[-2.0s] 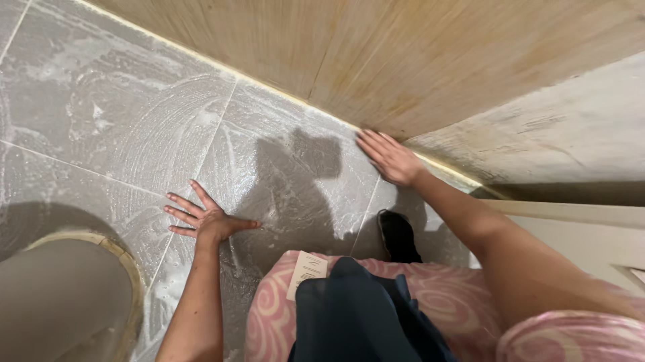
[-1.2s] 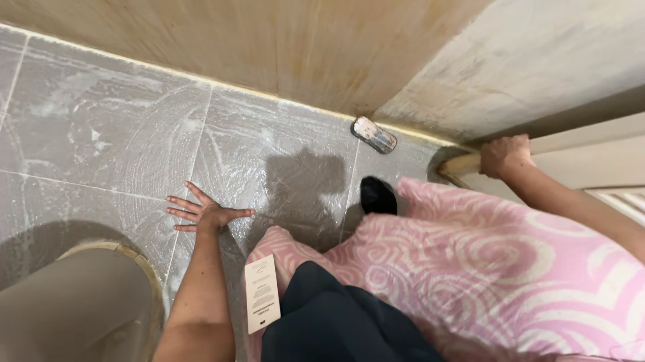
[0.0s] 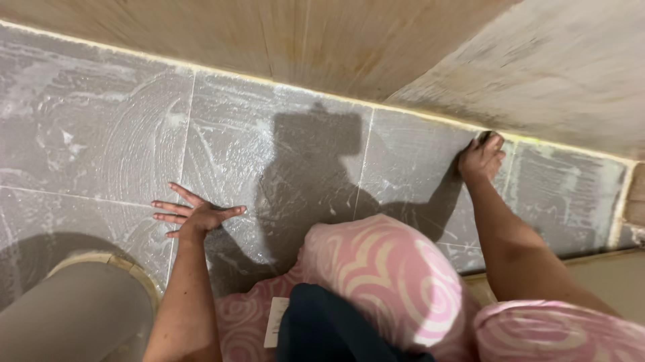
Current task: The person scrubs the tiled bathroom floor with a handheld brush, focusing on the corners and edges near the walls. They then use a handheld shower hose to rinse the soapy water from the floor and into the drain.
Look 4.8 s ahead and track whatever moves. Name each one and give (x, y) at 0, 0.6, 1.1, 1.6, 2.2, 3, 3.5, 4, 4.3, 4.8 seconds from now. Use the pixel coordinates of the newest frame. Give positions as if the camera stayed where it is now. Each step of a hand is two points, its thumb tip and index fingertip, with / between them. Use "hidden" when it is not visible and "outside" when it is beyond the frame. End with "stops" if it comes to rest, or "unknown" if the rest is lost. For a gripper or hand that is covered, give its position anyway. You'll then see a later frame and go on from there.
small handheld scrub brush: (484, 144) (488, 143) (428, 123) (476, 138) (486, 133) (377, 113) (361, 109) (492, 140) (479, 154) (447, 156)
left hand: (244, 206)/(167, 186) (244, 208)/(171, 179) (308, 195)/(234, 171) (308, 196)/(235, 170) (311, 193)/(238, 167) (308, 194)/(234, 167) (310, 196)/(235, 168) (309, 195)/(236, 166) (306, 194)/(235, 164) (329, 190)/(270, 145)
right hand: (461, 140)/(480, 135) (486, 151)/(496, 132) (436, 135)/(420, 125) (478, 144)/(490, 135) (488, 140)/(501, 132) (399, 120)/(407, 107) (376, 120)/(382, 113) (492, 150)/(499, 151) (479, 171)/(483, 180) (435, 167)/(444, 145)

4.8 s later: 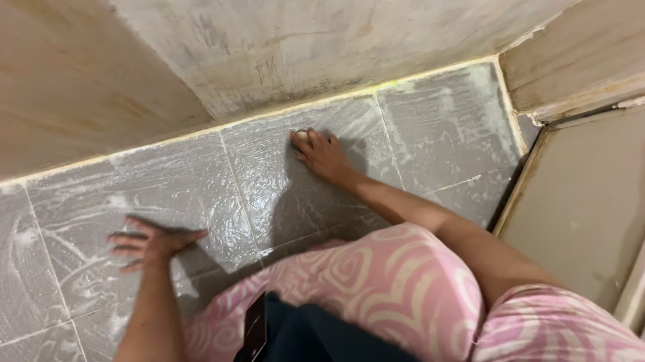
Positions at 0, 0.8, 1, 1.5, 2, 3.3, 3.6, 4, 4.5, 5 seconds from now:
small handheld scrub brush: (305, 142) (394, 94) (382, 99) (376, 96) (386, 90) (464, 77) (445, 92) (491, 77) (494, 84) (493, 79)
left hand: (210, 230)/(124, 219) (320, 192)/(267, 141) (321, 192)/(268, 141) (322, 191)/(269, 141) (322, 191)/(270, 139) (354, 183)/(330, 119) (367, 178)/(360, 113) stops
right hand: (299, 158)/(295, 135) (392, 95)/(403, 87) (377, 116)/(392, 90) (348, 108)/(392, 87) (356, 96)/(414, 76) (443, 94)/(477, 69) (443, 103)/(447, 83) (492, 93)/(495, 65) (489, 92)/(504, 75) (486, 86)/(499, 72)

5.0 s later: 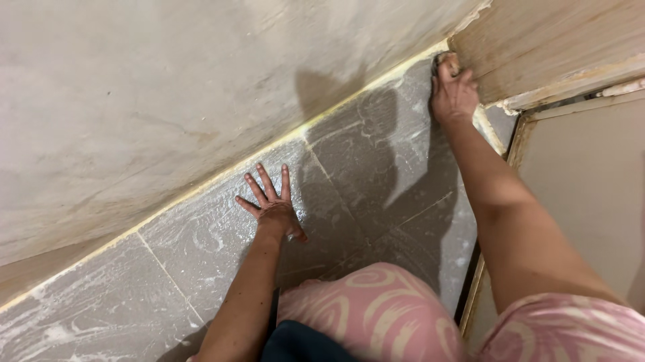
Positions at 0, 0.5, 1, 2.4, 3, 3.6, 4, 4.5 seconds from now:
small handheld scrub brush: (444, 69) (474, 135) (426, 88) (244, 207) (269, 165) (151, 259) (145, 293) (232, 263)
left hand: (309, 240)/(281, 165) (311, 236)/(281, 162) (311, 236)/(282, 162) (241, 208)/(214, 199) (282, 177)/(278, 149) (171, 259)/(144, 254) (162, 299)/(142, 293) (231, 277)/(226, 268)
right hand: (437, 81)/(451, 58) (452, 133)/(477, 117) (425, 101)/(426, 80) (275, 196)/(278, 167) (303, 200)/(308, 172) stops

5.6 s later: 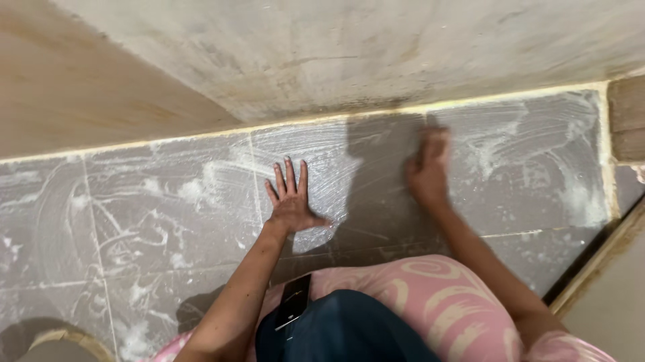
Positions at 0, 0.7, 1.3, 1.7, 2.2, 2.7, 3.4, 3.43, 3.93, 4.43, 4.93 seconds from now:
small handheld scrub brush: (432, 144) (464, 194) (451, 153) (604, 114) (587, 112) (512, 216) (549, 201) (561, 212) (428, 236) (517, 256) (475, 358)
left hand: (329, 224)/(301, 161) (335, 241)/(342, 164) (358, 224)/(381, 152) (389, 191)/(438, 135) (390, 190)/(431, 137) (396, 160)/(431, 137) (381, 187)/(442, 141) stops
right hand: (410, 157)/(423, 128) (448, 205)/(460, 179) (445, 171)/(453, 142) (559, 122)/(597, 96) (563, 127)/(604, 99) (504, 220)/(523, 206) (523, 217)/(556, 190) (533, 220)/(571, 195) (421, 246)/(437, 224) (520, 234)/(537, 255) (483, 337)/(491, 348)

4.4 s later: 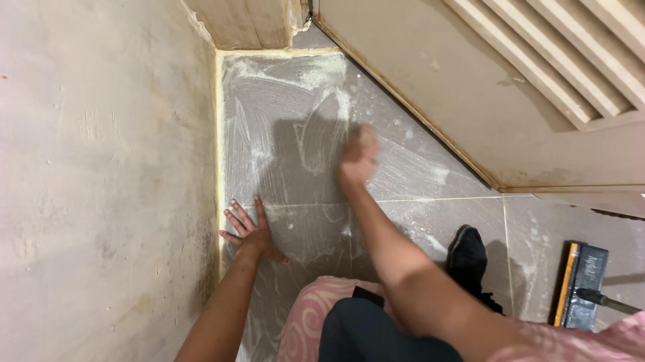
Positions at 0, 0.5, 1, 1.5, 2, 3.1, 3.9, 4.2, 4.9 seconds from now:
small handheld scrub brush: (363, 142) (456, 181) (339, 214) (346, 262) (448, 223) (454, 263) (522, 259) (461, 270) (451, 269)
beige door with louvered vent: (514, 85) (514, 85) (514, 85) (514, 85) (514, 85) (514, 85) (496, 84) (469, 74) (239, 144)
left hand: (289, 263)/(253, 197) (290, 262)/(255, 195) (292, 254)/(253, 190) (295, 250)/(255, 187) (294, 249)/(255, 187) (305, 250)/(309, 191) (517, 217)/(559, 196) (484, 252)/(506, 230) (381, 293)/(378, 260)
right hand: (343, 138)/(364, 125) (438, 171)/(448, 164) (337, 214)/(342, 209) (346, 265)/(351, 248) (438, 224)/(453, 211) (440, 270)/(454, 263) (506, 263)/(518, 250) (458, 278)/(466, 267) (449, 285)/(453, 264)

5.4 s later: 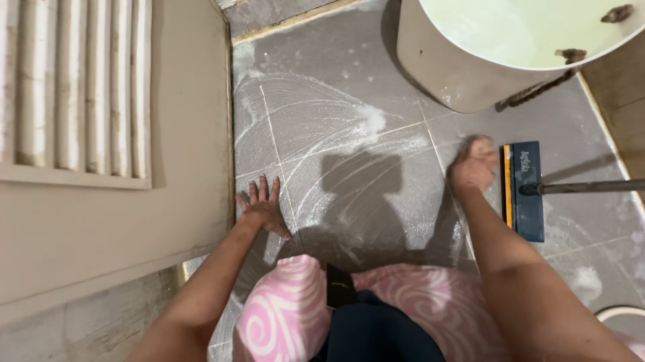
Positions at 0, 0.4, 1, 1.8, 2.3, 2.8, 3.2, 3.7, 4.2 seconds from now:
small handheld scrub brush: (480, 150) (286, 148) (367, 162) (356, 231) (576, 179) (492, 187) (410, 182) (589, 266) (544, 186)
long-handled blue and orange floor squeegee: (523, 190) (523, 190) (523, 190) (523, 190) (610, 182) (602, 176) stops
left hand: (288, 240)/(274, 179) (302, 221)/(281, 161) (299, 220)/(279, 158) (303, 220)/(281, 155) (307, 236)/(312, 191) (296, 223)/(309, 192) (307, 220)/(312, 188) (319, 241)/(310, 188) (313, 238)/(306, 190)
right hand: (462, 148)/(482, 141) (301, 152)/(296, 138) (355, 174)/(356, 163) (366, 240)/(362, 226) (559, 177)/(582, 169) (485, 193)/(494, 197) (413, 194)/(409, 174) (554, 253)/(587, 259) (529, 190)/(541, 176)

